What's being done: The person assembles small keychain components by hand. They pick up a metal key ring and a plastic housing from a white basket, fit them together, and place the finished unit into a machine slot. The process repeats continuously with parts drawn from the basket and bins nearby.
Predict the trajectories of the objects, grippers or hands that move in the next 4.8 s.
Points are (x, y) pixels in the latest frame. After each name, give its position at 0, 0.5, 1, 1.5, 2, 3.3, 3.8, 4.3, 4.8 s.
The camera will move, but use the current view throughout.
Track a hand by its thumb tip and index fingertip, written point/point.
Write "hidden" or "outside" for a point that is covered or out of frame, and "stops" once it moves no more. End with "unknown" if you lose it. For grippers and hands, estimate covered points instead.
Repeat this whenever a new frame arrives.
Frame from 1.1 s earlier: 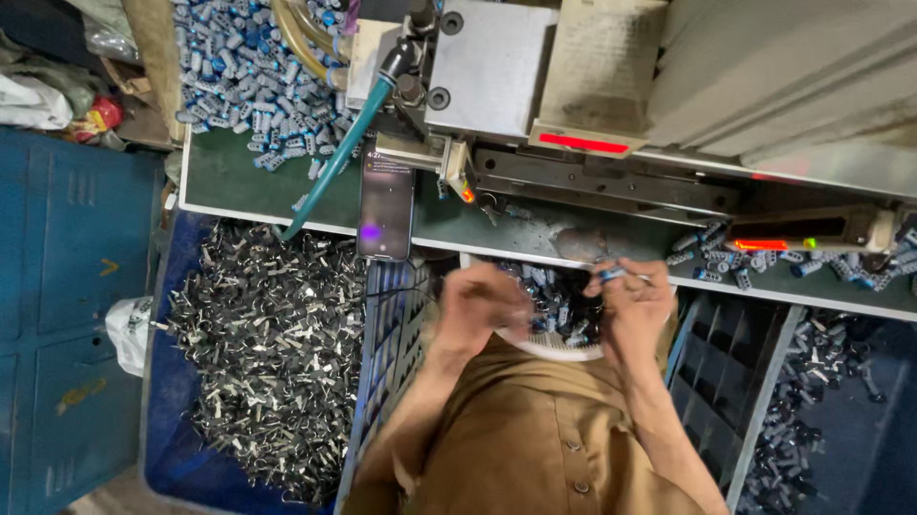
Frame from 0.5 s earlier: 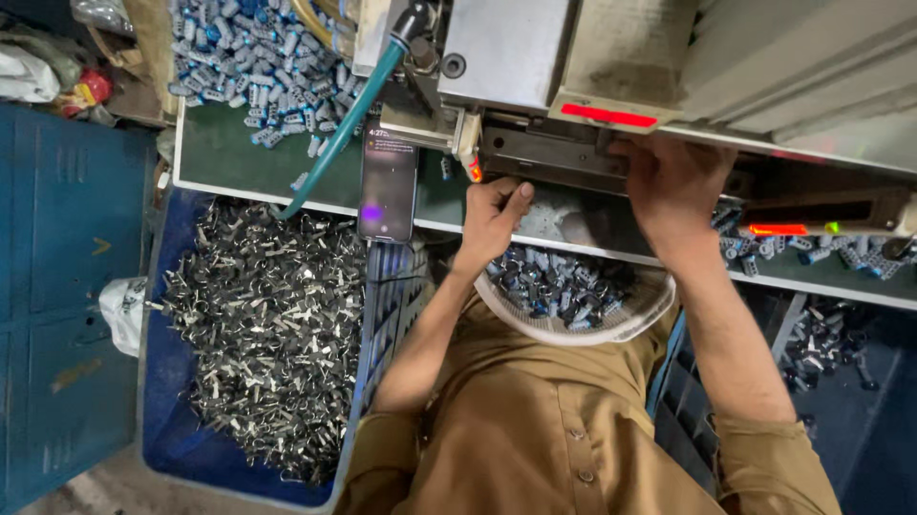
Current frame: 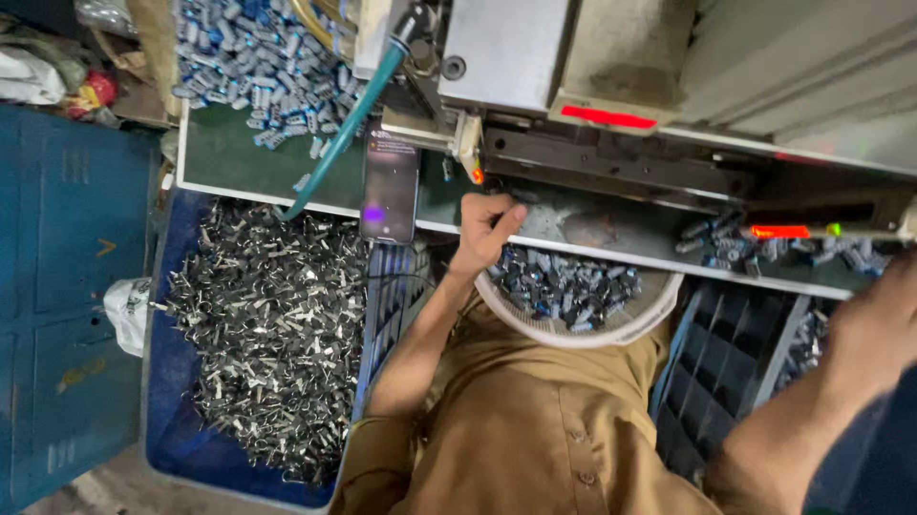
small blue-grey plastic housing: hidden hidden hidden (549, 300) (565, 286) hidden hidden hidden hidden
left hand: (523, 208)/(510, 226) (521, 227)/(511, 242) (502, 278)/(501, 285) (546, 307)/(545, 281) (558, 282)/(550, 271) (465, 314)/(480, 310) (539, 272)/(532, 279) (572, 309)/(562, 301) (580, 301)/(580, 294)
right hand: (887, 261)/(915, 220) (789, 304)/(812, 292) (525, 291)/(518, 263) (554, 304)/(550, 289) (578, 290)/(585, 284) (645, 139)/(648, 145) (636, 274)/(639, 269) (856, 268)/(845, 269) (610, 307)/(607, 293)

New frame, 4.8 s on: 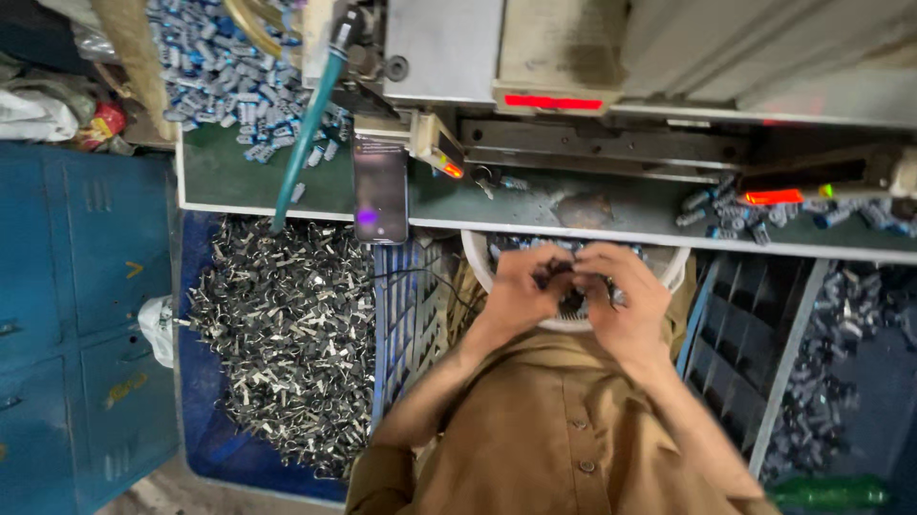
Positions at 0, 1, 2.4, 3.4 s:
left hand: (571, 278)/(570, 270) (516, 296)/(534, 307) (552, 269)/(552, 262) (534, 257)/(540, 248)
right hand: (601, 280)/(594, 266) (602, 106)/(606, 107) (630, 281)/(641, 244) (638, 125)/(647, 125)

